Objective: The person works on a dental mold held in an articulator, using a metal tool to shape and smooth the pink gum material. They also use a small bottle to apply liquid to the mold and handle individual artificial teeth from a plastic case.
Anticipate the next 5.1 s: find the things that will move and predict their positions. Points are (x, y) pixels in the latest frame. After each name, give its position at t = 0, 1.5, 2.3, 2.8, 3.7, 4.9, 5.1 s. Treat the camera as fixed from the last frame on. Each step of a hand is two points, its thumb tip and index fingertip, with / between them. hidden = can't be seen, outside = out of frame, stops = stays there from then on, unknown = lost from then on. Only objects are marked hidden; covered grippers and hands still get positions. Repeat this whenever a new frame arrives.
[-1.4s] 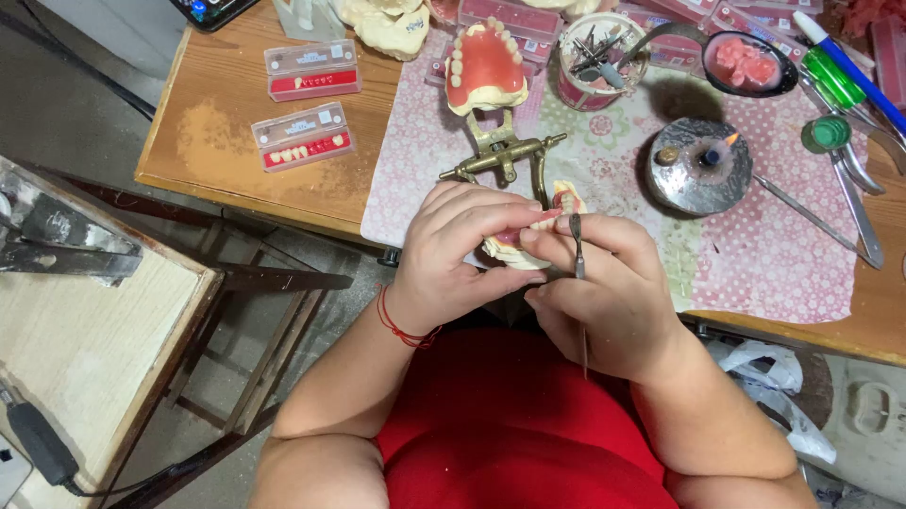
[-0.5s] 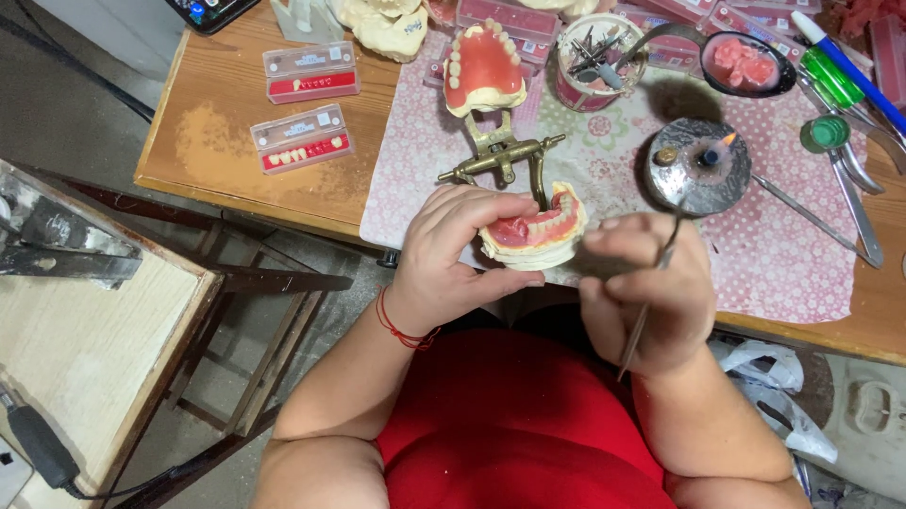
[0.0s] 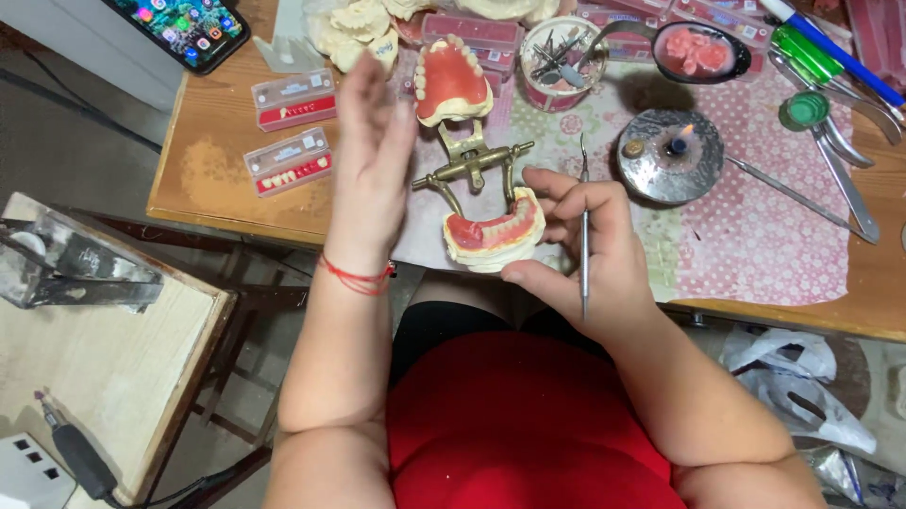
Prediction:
brass articulator with denture molds: (474, 167) (488, 204) (474, 158) stops
metal wax carving tool: (585, 229) (582, 234) (556, 229) (553, 229) (558, 160) (554, 170) (554, 169)
left hand: (406, 107)/(367, 49) (450, 201)/(469, 179) (416, 85)/(434, 53) (384, 115)/(385, 46) (498, 254)/(453, 191) (492, 246)/(456, 194) (492, 247)/(456, 195)
right hand: (515, 278)/(563, 220) (510, 275)/(562, 224) (499, 258)/(540, 224) (496, 260)/(537, 223) (517, 197)/(512, 193) (512, 201)/(517, 201) (513, 201)/(517, 201)

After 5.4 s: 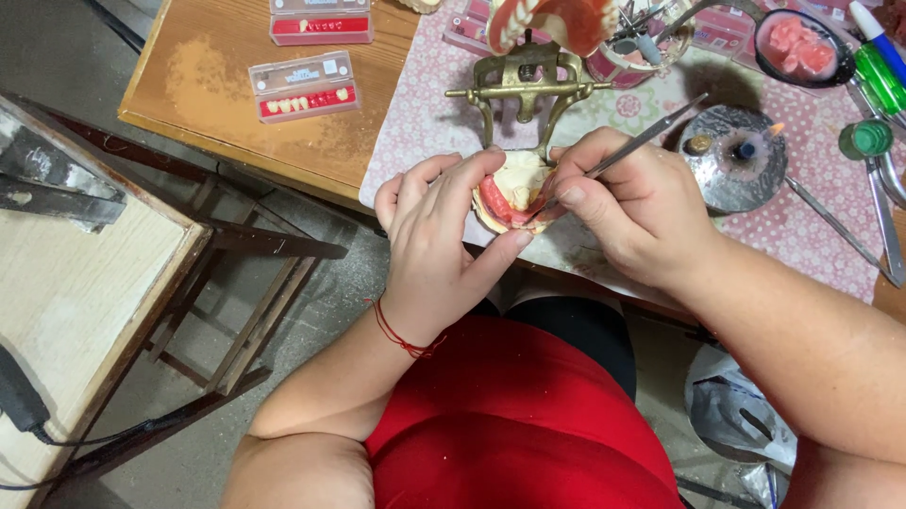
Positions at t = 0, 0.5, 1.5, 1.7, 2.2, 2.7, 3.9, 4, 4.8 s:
brass articulator with denture molds: (527, 117) (527, 117) (525, 115) (525, 115) (526, 114) (548, 93) outside outside (677, 34)
metal wax carving tool: (619, 154) (621, 151) (621, 152) (622, 150) (635, 143) (735, 217) (820, 247) stops
small plastic bottle of pink liquid: hidden hidden hidden hidden hidden outside outside outside (709, 254)
left hand: (529, 228)/(497, 163) (529, 230)/(497, 161) (528, 229)/(497, 165) (529, 228)/(497, 163) (526, 249)/(494, 160) (500, 114)/outside outside outside outside
right hand: (566, 181)/(565, 185) (569, 179)/(569, 180) (571, 181)/(567, 183) (571, 180)/(564, 182) (590, 167)/(575, 169) (679, 202)/(653, 186) outside outside (606, 276)/(692, 240)

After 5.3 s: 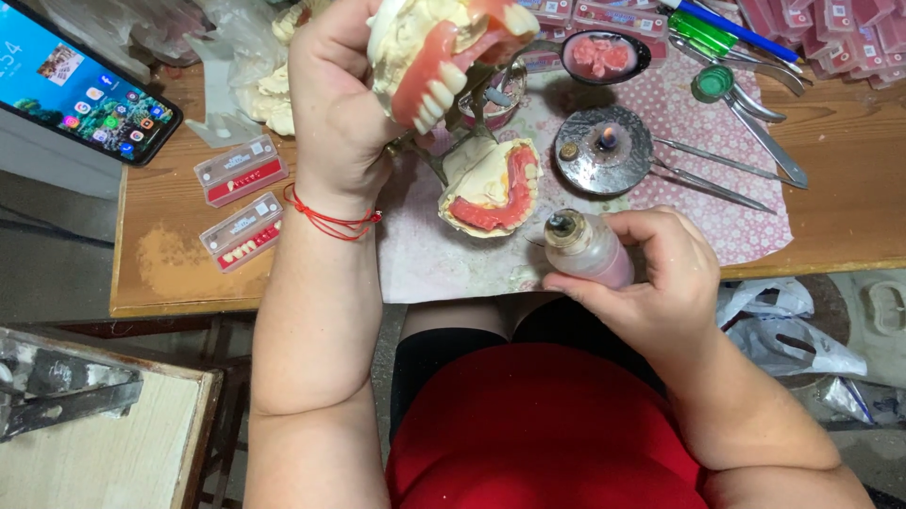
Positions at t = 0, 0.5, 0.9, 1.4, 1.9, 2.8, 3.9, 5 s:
brass articulator with denture molds: (464, 120) (464, 117) (464, 116) (463, 119) (463, 119) (458, 114) (460, 113) (433, 182)
small plastic bottle of pink liquid: (587, 250) (591, 250) (593, 255) (602, 250) (581, 263) (886, 160) outside outside
left hand: (463, 77)/(440, 26) (454, 79)/(437, 33) (452, 73)/(442, 18) (447, 73)/(440, 12) (447, 71)/(439, 14) (434, 71)/(438, 7) (436, 43)/(446, 2) (420, 145)/(418, 136)
right hand: (549, 280)/(604, 229) (551, 276)/(608, 227) (550, 286)/(607, 229) (561, 285)/(620, 221) (541, 301)/(590, 238) (827, 174)/(865, 153) unknown

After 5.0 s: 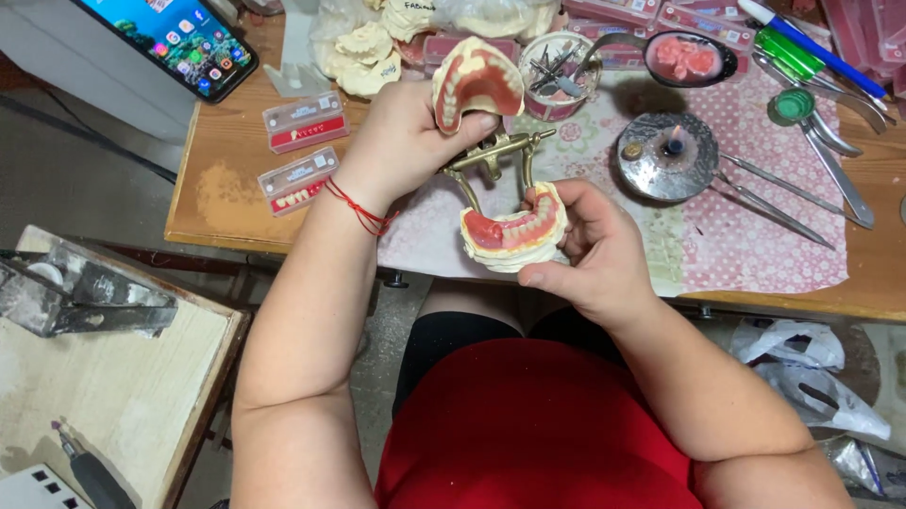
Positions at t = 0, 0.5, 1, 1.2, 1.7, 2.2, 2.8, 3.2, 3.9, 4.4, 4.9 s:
brass articulator with denture molds: (498, 158) (506, 193) (510, 197) (510, 197) (499, 184) (497, 179) (514, 175) (542, 174) (531, 177) (529, 178) (537, 182)
metal wax carving tool: (774, 211) (774, 211) (774, 211) (774, 211) (774, 211) (774, 211) (770, 207) (765, 183) (879, 113) (881, 137) (778, 184)
left hand: (493, 119)/(490, 111) (506, 156)/(506, 128) (508, 152)/(515, 134) (507, 151)/(514, 134) (486, 154)/(488, 115) (486, 148)/(483, 97) (503, 149)/(487, 110) (524, 156)/(513, 104) (518, 170)/(493, 111) (516, 170)/(493, 112) (516, 158)/(501, 105)
right hand: (527, 279)/(540, 199) (521, 272)/(537, 200) (520, 273)/(538, 201) (519, 272)/(537, 198) (529, 253)/(531, 178) (570, 215)/(573, 151) (789, 213)/(780, 222) (732, 202)/(767, 172) (905, 97)/(846, 89) (900, 119)/(860, 118) (791, 169)/(764, 163)

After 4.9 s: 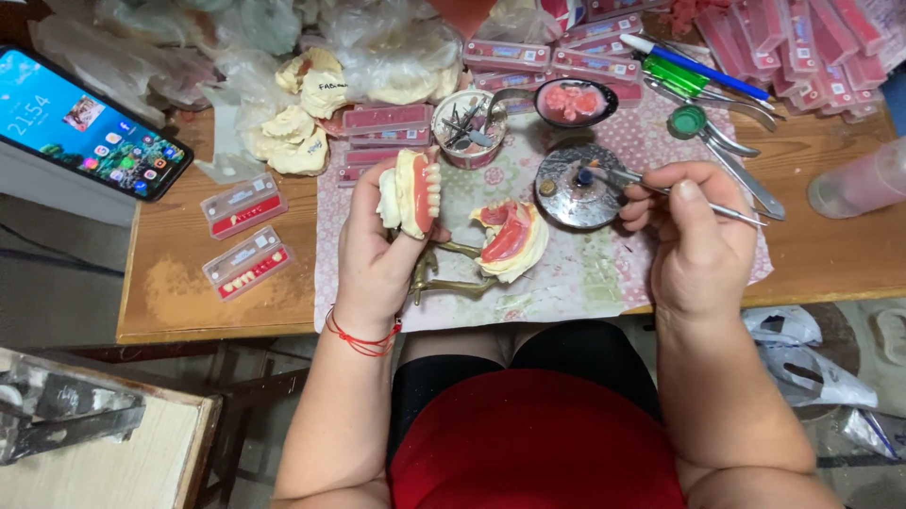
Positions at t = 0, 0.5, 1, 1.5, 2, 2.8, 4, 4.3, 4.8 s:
metal wax carving tool: (674, 195) (675, 196) (675, 201) (673, 200) (672, 202) (585, 276) (691, 143) (687, 128) (682, 133)
right hand: (679, 182)/(658, 178) (679, 185)/(654, 187) (679, 193)/(655, 188) (679, 194)/(655, 190) (679, 192)/(655, 189) (606, 298)/(583, 275) (714, 136)/(692, 137) (707, 112)/(676, 116) (691, 119)/(668, 119)

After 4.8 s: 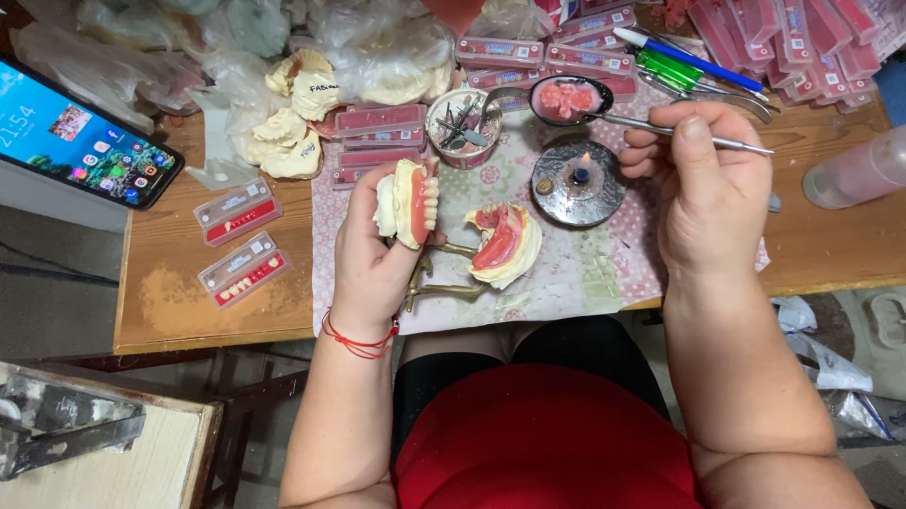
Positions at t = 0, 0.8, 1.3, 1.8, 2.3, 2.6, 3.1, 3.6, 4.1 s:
metal wax carving tool: (679, 133) (670, 210) (625, 254) (625, 246) (676, 133) (675, 132) (627, 245) (609, 258) (618, 261)
right hand: (688, 117)/(664, 117) (685, 197)/(655, 196) (635, 264)/(616, 246) (640, 242)/(623, 231) (687, 116)/(671, 118) (696, 119)/(673, 120) (648, 244)/(633, 234) (619, 266)/(602, 253) (626, 267)/(613, 253)

